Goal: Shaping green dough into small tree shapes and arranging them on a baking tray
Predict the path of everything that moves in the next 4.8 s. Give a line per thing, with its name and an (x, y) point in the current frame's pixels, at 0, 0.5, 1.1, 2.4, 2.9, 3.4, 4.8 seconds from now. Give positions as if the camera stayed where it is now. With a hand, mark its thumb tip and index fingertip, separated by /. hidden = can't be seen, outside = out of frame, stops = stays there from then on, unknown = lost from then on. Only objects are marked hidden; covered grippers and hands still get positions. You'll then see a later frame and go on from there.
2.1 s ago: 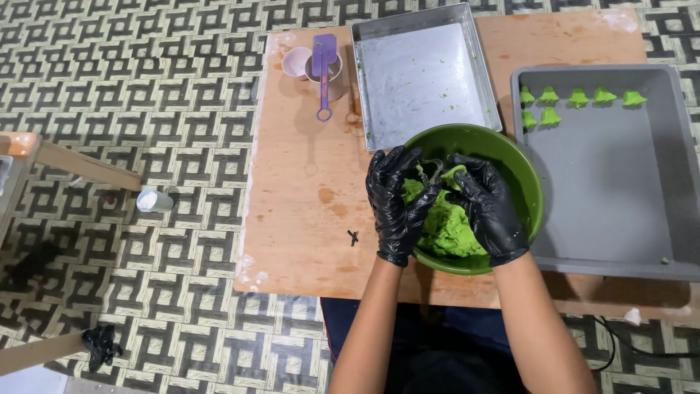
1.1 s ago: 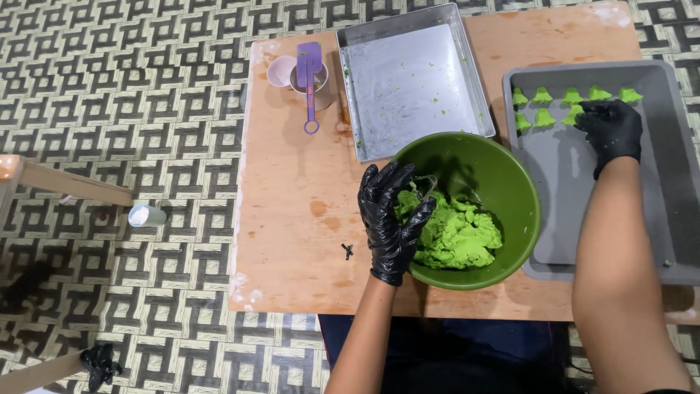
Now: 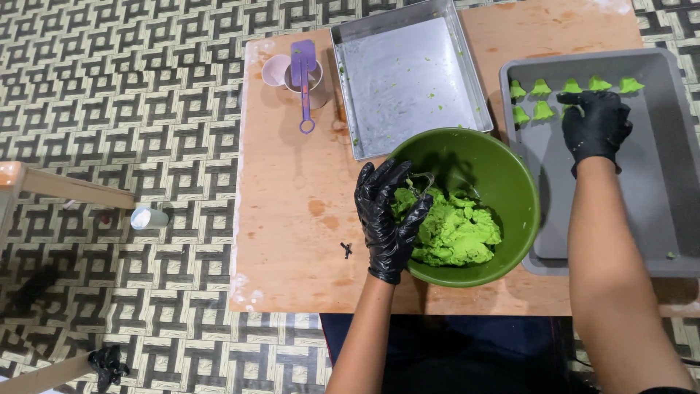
metal cookie cutter: (421, 183) (423, 183) (411, 182) (408, 185) stops
left hand: (424, 195)/(404, 169) (425, 195)/(404, 168) (420, 192)/(391, 168) (421, 193)/(390, 169) (420, 192)/(391, 168) (419, 188)/(391, 167) (414, 193)/(386, 173)
right hand: (575, 109)/(562, 98) (580, 110)/(571, 93) (422, 232)/(418, 208) (426, 213)/(428, 196) (428, 207)/(425, 185) (414, 204)/(416, 190) (472, 178)/(476, 164)

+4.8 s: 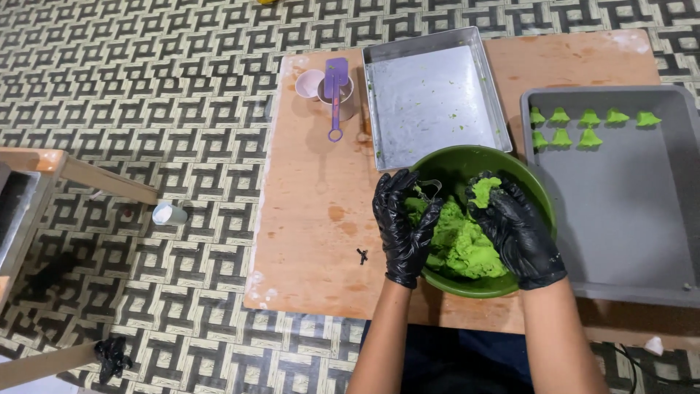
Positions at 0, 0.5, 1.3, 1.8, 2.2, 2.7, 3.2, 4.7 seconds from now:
small green dough piece: (485, 190) (500, 187) (501, 215) (507, 210) (508, 220) (499, 208) (504, 225) (496, 219)
right hand: (492, 190)/(496, 178) (521, 204)/(506, 195) (518, 194)/(506, 217) (515, 198)/(502, 183) (526, 190)/(499, 195) (521, 196)/(488, 181) (510, 201)/(496, 198) (510, 203)/(498, 193)

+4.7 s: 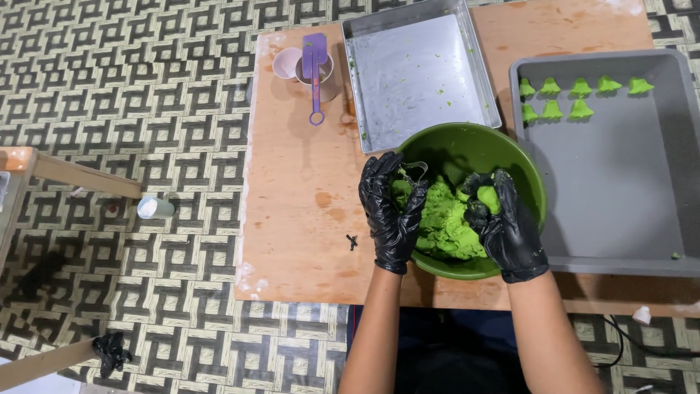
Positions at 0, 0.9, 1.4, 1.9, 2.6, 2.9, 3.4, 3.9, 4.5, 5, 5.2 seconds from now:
small green dough piece: (489, 198) (488, 200) (481, 196) (493, 205) (487, 204) (483, 204) (481, 198) (472, 198) (492, 204) (471, 190) (467, 190)
right hand: (503, 181)/(491, 170) (506, 177)/(488, 174) (496, 179)/(482, 172) (502, 179)/(489, 182) (498, 178)/(477, 175) (503, 180)/(481, 176) (494, 186)/(479, 179) (469, 188)/(463, 174) (484, 178)/(482, 165) (465, 193)/(461, 178) (461, 190)/(460, 176)

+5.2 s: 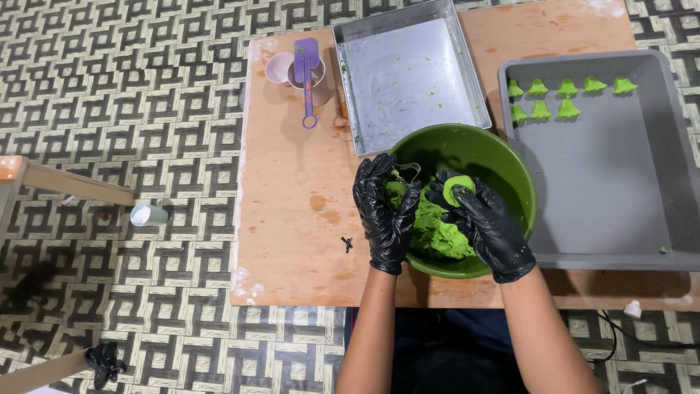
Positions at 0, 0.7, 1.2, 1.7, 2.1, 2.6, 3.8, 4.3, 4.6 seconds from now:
metal cookie cutter: (408, 173) (408, 173) (408, 172) (411, 174) (438, 193) (439, 183) stops
small green dough piece: (458, 189) (461, 191) (468, 183) (466, 194) (440, 193) (440, 184) (444, 179) stops
left hand: (416, 180)/(388, 159) (416, 179)/(388, 158) (416, 180)/(389, 158) (422, 182)/(395, 159) (451, 209)/(435, 164) (445, 197)/(431, 161) (445, 194)/(432, 162) (442, 192)/(429, 160) (442, 192)/(426, 162)
right hand: (453, 189)/(451, 176) (470, 176)/(455, 178) (458, 187)/(459, 173) (456, 178)/(461, 177) (457, 206)/(464, 175) (456, 204)/(463, 173) (454, 202)/(464, 175) (451, 204)/(463, 178) (449, 206)/(462, 180)

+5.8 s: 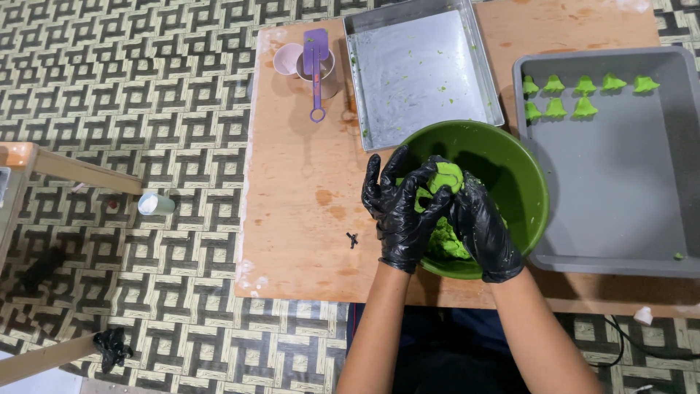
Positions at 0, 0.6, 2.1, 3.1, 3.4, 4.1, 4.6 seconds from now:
left hand: (447, 183)/(432, 157) (445, 184)/(429, 159) (448, 194)/(437, 165) (450, 196)/(437, 168) (448, 195)/(432, 168) (443, 196)/(435, 165) (451, 197)/(439, 163)
right hand: (450, 205)/(463, 175) (444, 206)/(456, 171) (466, 183)/(471, 164) (476, 169)/(476, 161) (474, 175)/(473, 164) (467, 179)/(465, 165) (464, 178)/(459, 166)

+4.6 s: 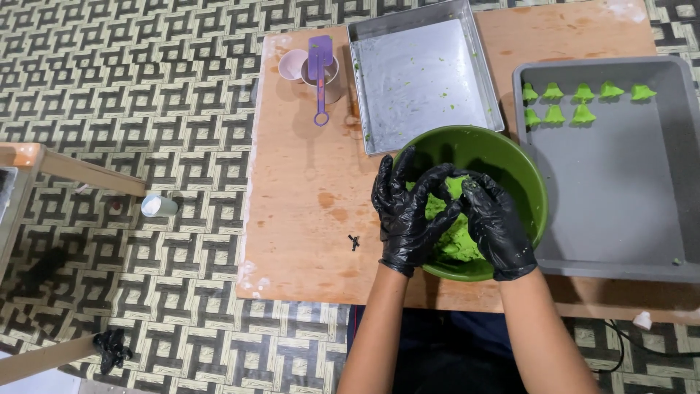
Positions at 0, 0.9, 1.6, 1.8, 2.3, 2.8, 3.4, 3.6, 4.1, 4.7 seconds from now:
right hand: (468, 181)/(463, 169) (468, 173)/(463, 162) (479, 177)/(477, 169) (470, 178)/(469, 168) (456, 183)/(456, 167) (452, 193)/(456, 174) stops

